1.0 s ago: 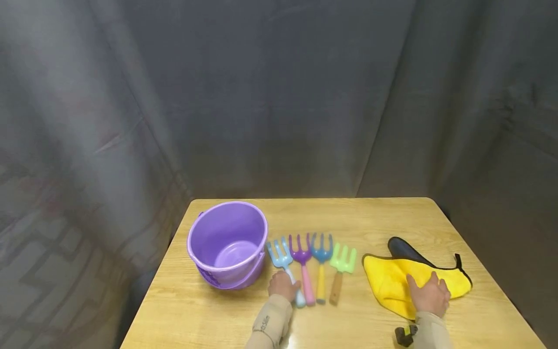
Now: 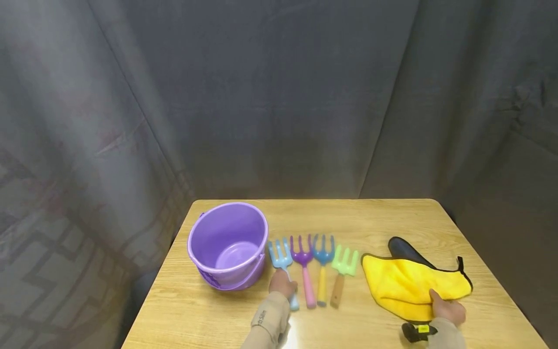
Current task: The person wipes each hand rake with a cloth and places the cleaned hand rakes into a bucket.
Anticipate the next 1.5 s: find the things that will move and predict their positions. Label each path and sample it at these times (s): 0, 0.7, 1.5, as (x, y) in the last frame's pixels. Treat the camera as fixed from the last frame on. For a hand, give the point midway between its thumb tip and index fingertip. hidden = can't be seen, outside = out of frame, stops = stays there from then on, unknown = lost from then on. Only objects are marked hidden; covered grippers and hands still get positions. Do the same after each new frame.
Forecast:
light blue hand rake: (282, 265) (279, 265) (300, 257)
left hand: (293, 283) (284, 275) (305, 269)
right hand: (445, 300) (434, 278) unknown

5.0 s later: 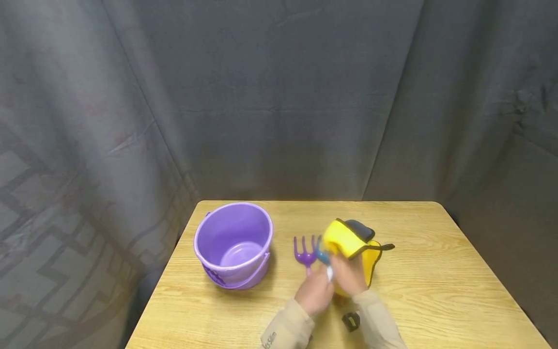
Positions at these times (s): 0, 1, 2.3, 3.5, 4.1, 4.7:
yellow and gray cloth: (350, 244) (356, 243) (362, 242) (372, 238) (352, 242) (341, 246)
right hand: (333, 252) (360, 244) (372, 241) (375, 251) (355, 258) (336, 264)

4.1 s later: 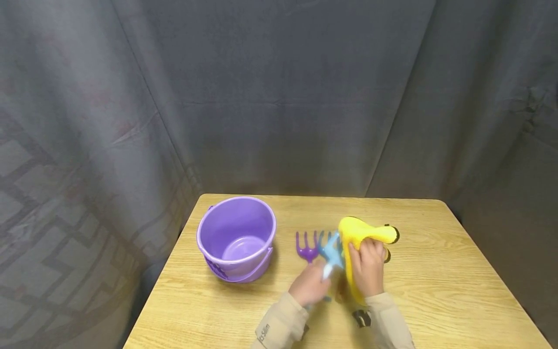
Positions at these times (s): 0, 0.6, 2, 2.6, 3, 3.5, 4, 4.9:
light blue hand rake: (331, 262) (329, 267) (337, 268) (340, 273) (338, 270) (337, 270) (329, 264) (326, 270)
yellow and gray cloth: (356, 238) (344, 242) (352, 237) (356, 237) (361, 247) (365, 249) (386, 247) (341, 240)
left hand: (334, 277) (333, 278) (336, 286) (339, 293) (337, 291) (336, 290) (330, 280) (332, 277)
right hand: (359, 254) (339, 260) (349, 247) (356, 242) (369, 244) (381, 240) (403, 241) (334, 262)

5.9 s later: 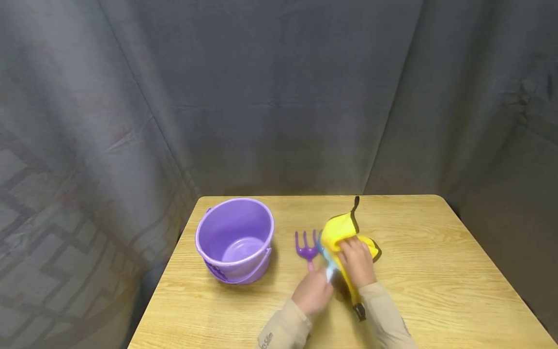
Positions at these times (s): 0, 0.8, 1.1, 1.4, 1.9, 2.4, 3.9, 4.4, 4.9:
light blue hand rake: (332, 268) (337, 264) (337, 263) (336, 264) (334, 264) (331, 258) (333, 248) (335, 252) (335, 255)
yellow and gray cloth: (342, 237) (351, 232) (355, 231) (356, 232) (360, 243) (365, 252) hidden hidden hidden
left hand: (335, 286) (338, 279) (338, 278) (338, 279) (334, 283) (333, 275) (335, 267) (337, 270) (337, 273)
right hand: (340, 250) (356, 245) (361, 244) (362, 242) (373, 239) (394, 239) unknown

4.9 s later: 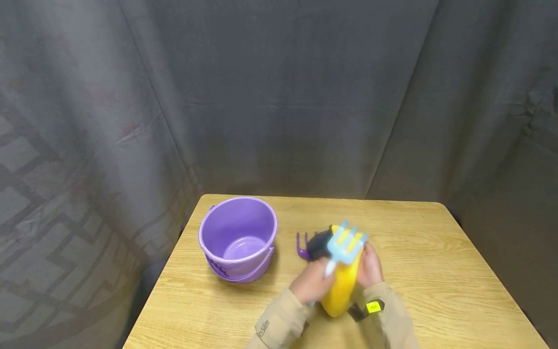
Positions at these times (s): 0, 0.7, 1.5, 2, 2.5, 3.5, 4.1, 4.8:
yellow and gray cloth: hidden (353, 258) (346, 264) hidden hidden (337, 270) (345, 265) (351, 257)

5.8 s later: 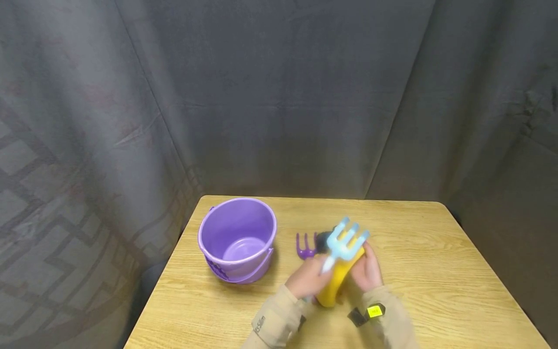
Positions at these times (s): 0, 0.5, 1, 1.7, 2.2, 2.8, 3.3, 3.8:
right hand: (365, 239) (355, 243) (350, 245) (351, 246) (357, 242) (367, 243) (372, 245) (373, 248)

